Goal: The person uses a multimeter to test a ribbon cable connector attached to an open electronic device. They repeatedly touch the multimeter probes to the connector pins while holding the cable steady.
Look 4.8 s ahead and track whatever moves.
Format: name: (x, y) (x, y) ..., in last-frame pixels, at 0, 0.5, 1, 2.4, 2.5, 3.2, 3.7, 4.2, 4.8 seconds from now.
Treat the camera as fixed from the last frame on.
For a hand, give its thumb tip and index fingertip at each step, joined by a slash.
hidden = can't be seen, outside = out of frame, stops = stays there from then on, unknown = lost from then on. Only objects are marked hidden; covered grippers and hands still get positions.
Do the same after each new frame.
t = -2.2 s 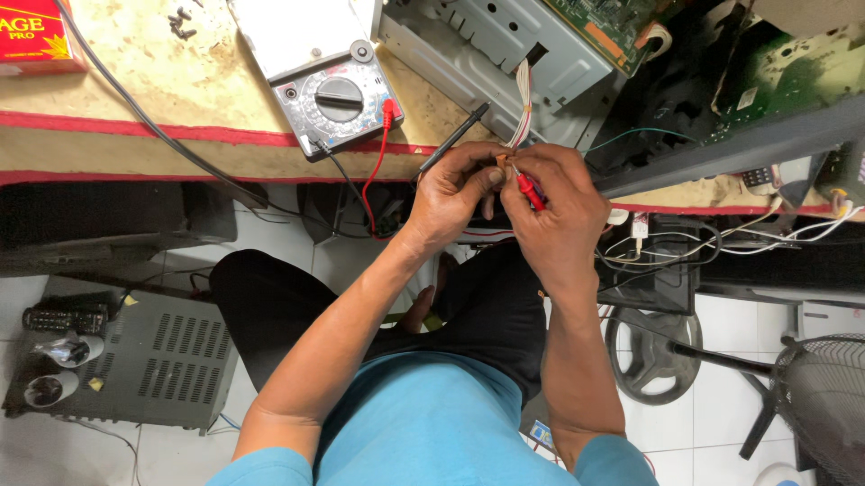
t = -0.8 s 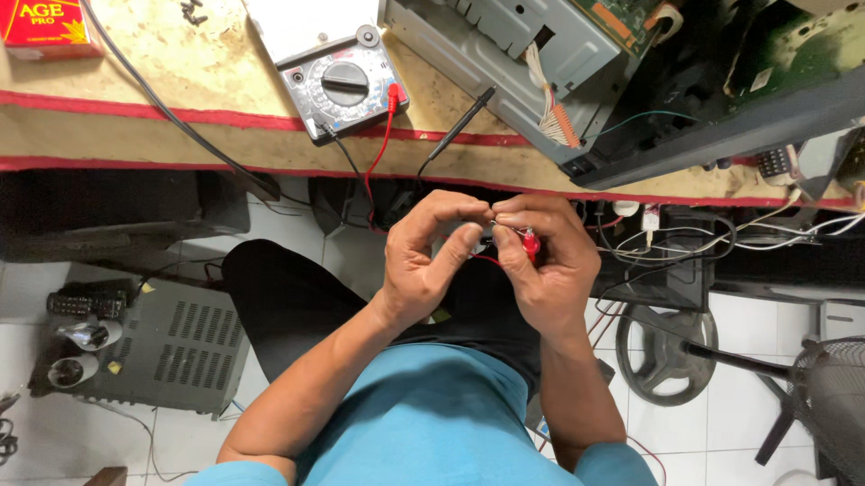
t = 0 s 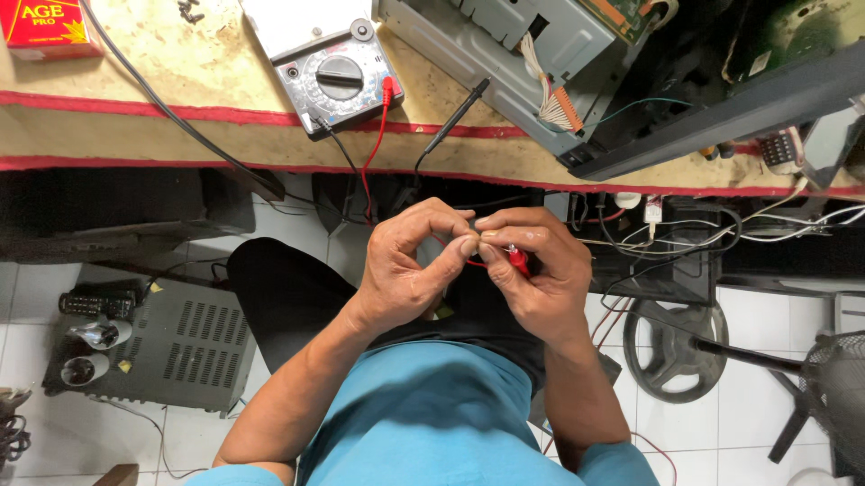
red multimeter probe: (518, 259) (540, 262) (530, 265) (573, 186) (567, 184) (549, 177) (539, 162) stops
ribbon cable with orange connector: (553, 100) (553, 100) (553, 100) (532, 112) (529, 114) (521, 114) stops
left hand: (475, 240)/(474, 242) (436, 228)/(437, 224) (490, 244)/(486, 244) (516, 144)/(527, 119) (514, 146)/(525, 123) (495, 137)/(511, 126) stops
right hand: (481, 241)/(483, 235) (497, 254)/(507, 247) (492, 250)/(499, 243) (550, 159)/(554, 152) (543, 158)/(547, 153) (524, 150)/(529, 144) (515, 134)/(518, 127) stops

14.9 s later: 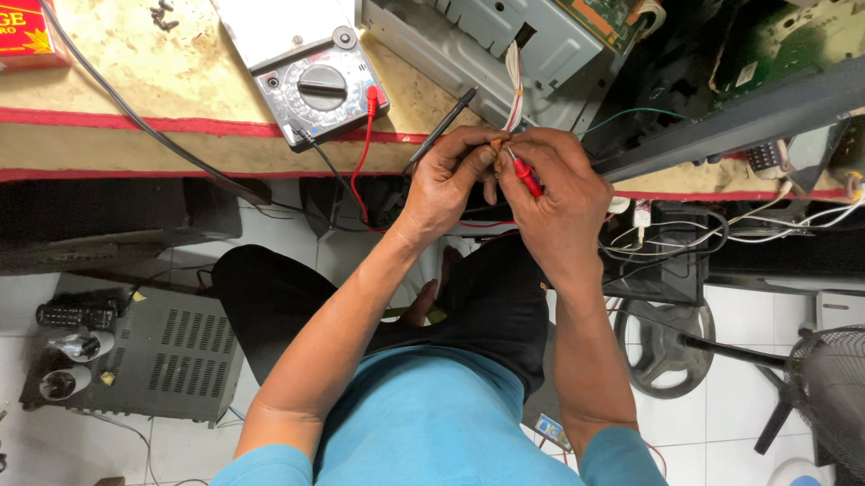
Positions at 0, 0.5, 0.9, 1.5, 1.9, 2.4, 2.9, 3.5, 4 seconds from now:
left hand: (490, 148)/(504, 133) (490, 148)/(503, 133) (490, 148)/(501, 132) (491, 148)/(501, 139) (488, 151)/(498, 138) (470, 205)/(473, 183) (534, 305)/(561, 332) (471, 206)/(473, 171) (495, 143)/(506, 113)

